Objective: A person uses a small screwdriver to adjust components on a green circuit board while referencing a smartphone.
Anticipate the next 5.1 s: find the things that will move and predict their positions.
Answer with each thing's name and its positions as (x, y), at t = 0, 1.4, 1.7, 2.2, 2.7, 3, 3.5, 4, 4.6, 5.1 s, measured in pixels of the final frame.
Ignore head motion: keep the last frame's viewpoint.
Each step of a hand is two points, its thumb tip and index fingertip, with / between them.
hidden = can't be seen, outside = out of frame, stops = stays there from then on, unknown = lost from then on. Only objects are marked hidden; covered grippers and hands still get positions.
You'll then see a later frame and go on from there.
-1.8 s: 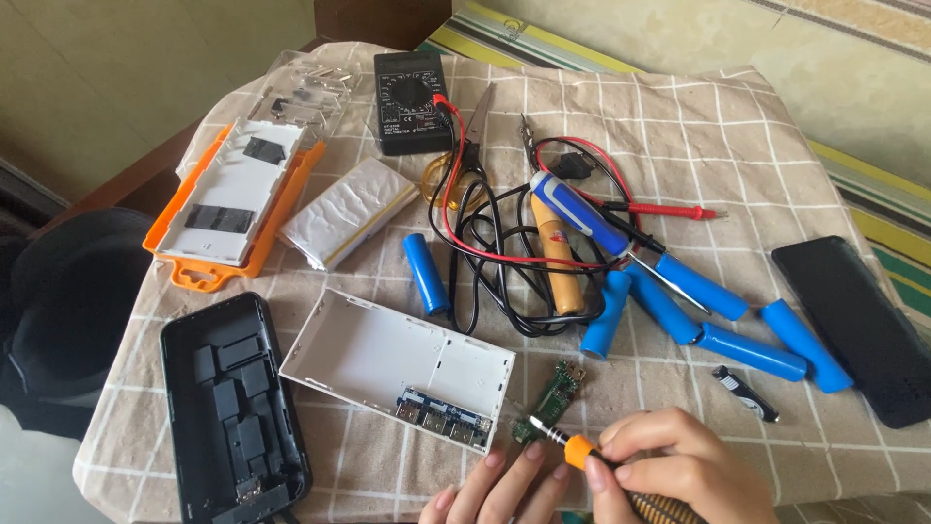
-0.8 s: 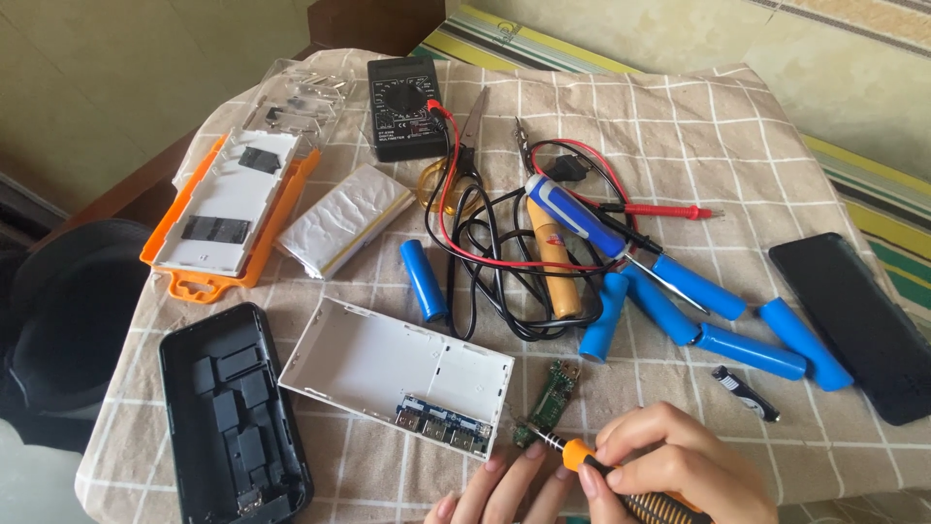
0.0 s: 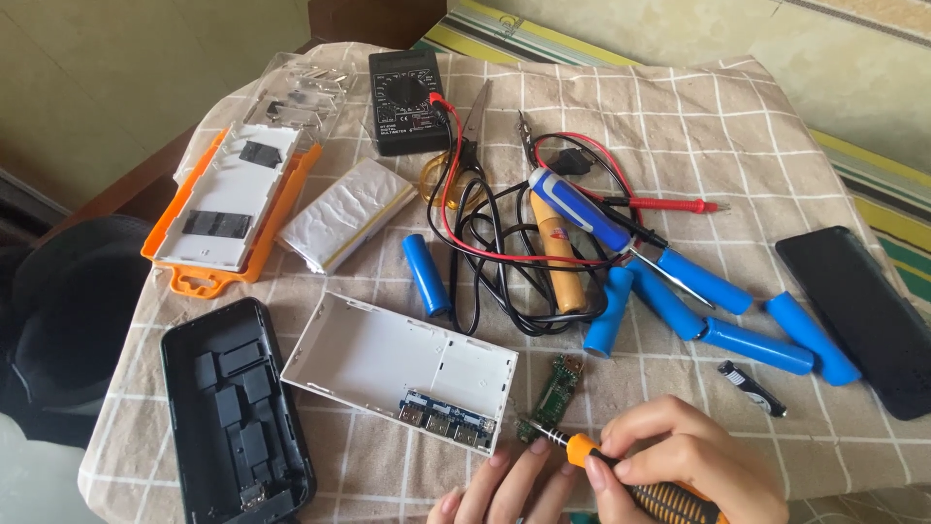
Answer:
orange and black screwdriver: (617, 472) (659, 463) (656, 467) (659, 466) (678, 364) (671, 339) (728, 372) (696, 381) (679, 385) (668, 371)
small green circuit board: (553, 396) (553, 396) (553, 396) (553, 396) (553, 396) (553, 396) (553, 396) (553, 396) (553, 396) (546, 414)
left hand: (553, 508)/(569, 460) (560, 516)/(569, 459) (559, 518)/(570, 460) (559, 519)/(569, 460) (561, 504)/(575, 451) outside/(575, 475) outside/(576, 502) outside/(563, 479) outside/(562, 477) outside/(553, 484)
right hand: (588, 459)/(615, 485) (645, 429)/(643, 479) (644, 431)/(646, 481) (648, 427)/(651, 480) (659, 370)/(697, 365) (662, 348)/(697, 305) (733, 327)/(728, 343) (642, 369)/(657, 358) (650, 345)/(638, 384) (654, 328)/(613, 370)

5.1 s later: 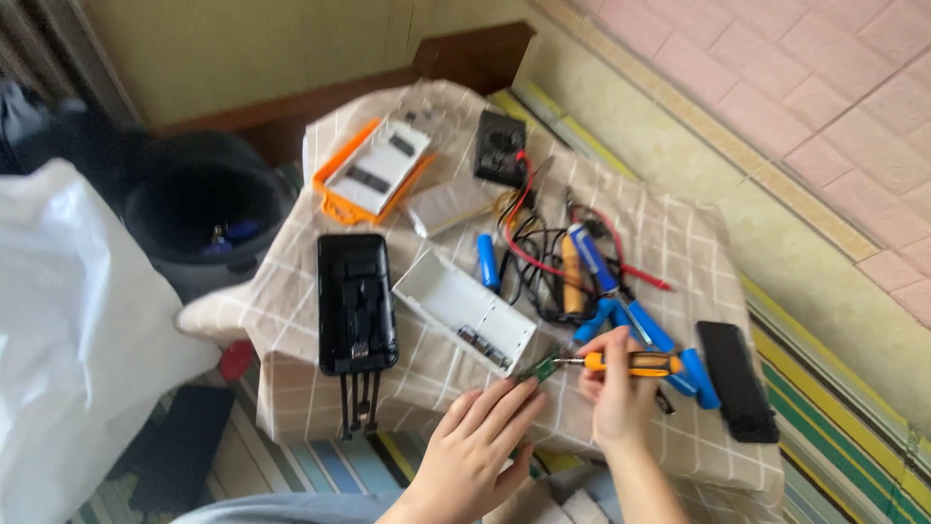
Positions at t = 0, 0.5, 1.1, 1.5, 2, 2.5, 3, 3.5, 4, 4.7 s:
left hand: (523, 442)/(545, 397) (553, 385)/(553, 348) (561, 388)/(545, 360) (550, 385)/(539, 366) stops
right hand: (623, 332)/(587, 357) (597, 324)/(577, 348) (593, 332)/(598, 350) (593, 333)/(603, 345) (600, 332)/(600, 356) (579, 340)/(588, 361) (580, 340)/(593, 363) (585, 339)/(592, 350) (593, 336)/(599, 345) (609, 343)/(611, 337)

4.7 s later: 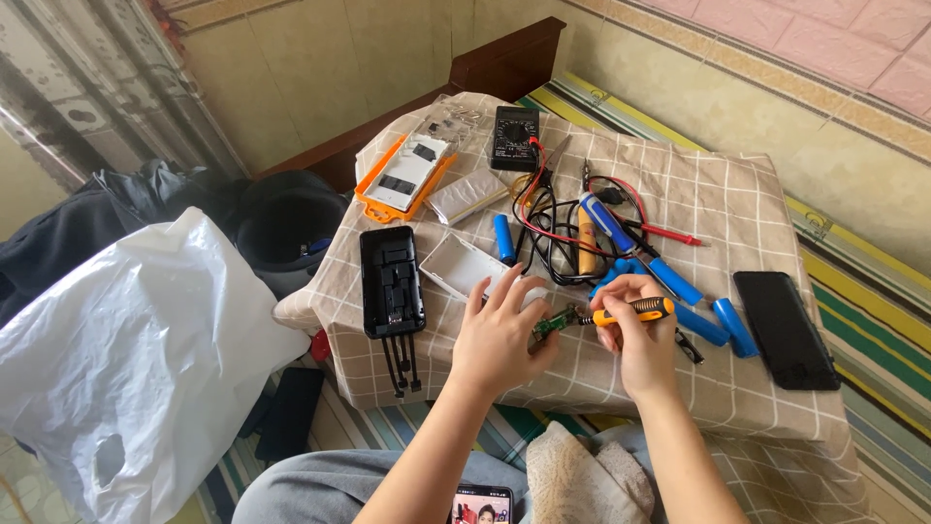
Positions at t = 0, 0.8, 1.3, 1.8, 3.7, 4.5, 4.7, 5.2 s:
orange and black screwdriver: (627, 313) (614, 286) (619, 290) (612, 282) hidden (505, 500) (505, 500) (521, 461)
right hand: (605, 294)/(608, 289) (592, 289)/(611, 279) (605, 290)/(618, 259) (599, 291)/(645, 242) (489, 490)/(492, 490) (475, 520)/(494, 501) (484, 511)/(496, 501) (506, 469)/(489, 447)

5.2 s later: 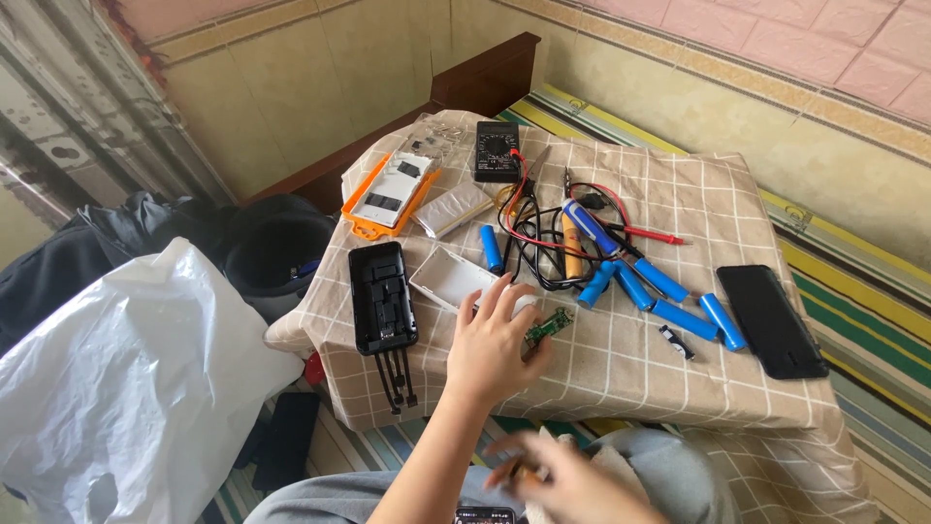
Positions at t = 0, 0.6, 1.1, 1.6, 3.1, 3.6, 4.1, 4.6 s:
orange and black screwdriver: (521, 472) (563, 471) (510, 511) (579, 430) (619, 314) (607, 315) (601, 319) (610, 317)
right hand: (506, 481)/(488, 459) (527, 465)/(534, 466) outside/(515, 521) (571, 419)/(563, 399) (598, 319)/(634, 288) (587, 321)/(618, 286) (584, 321)/(607, 297) (589, 316)/(614, 297)

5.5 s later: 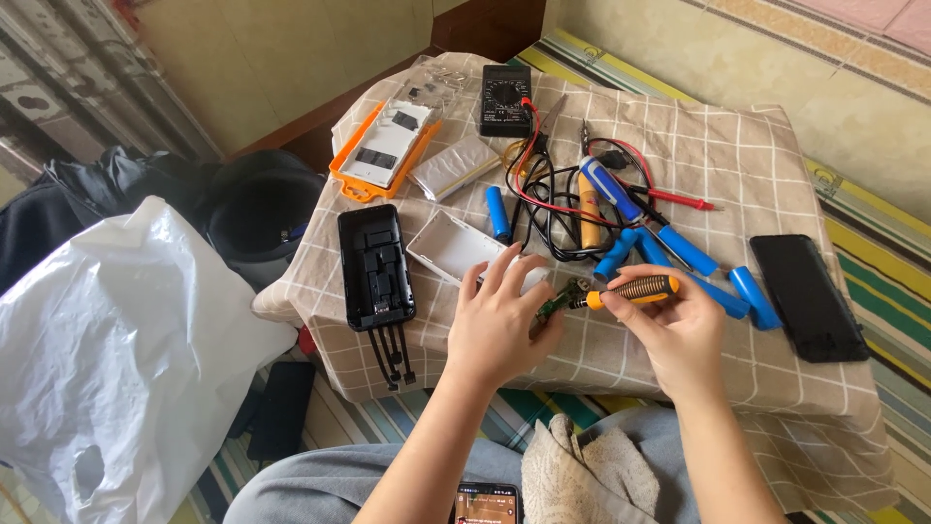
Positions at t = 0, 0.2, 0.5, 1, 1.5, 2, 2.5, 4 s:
orange and black screwdriver: (627, 293) (630, 292) (632, 295) (634, 286) (630, 298) (636, 314) (640, 300) (641, 314)
right hand: (599, 295)/(624, 273) (610, 288)/(626, 279) (623, 285)/(627, 282) (600, 302)/(635, 268) (586, 301)/(608, 293) (588, 307)/(610, 301) (593, 299)/(613, 279) (591, 306)/(611, 305)

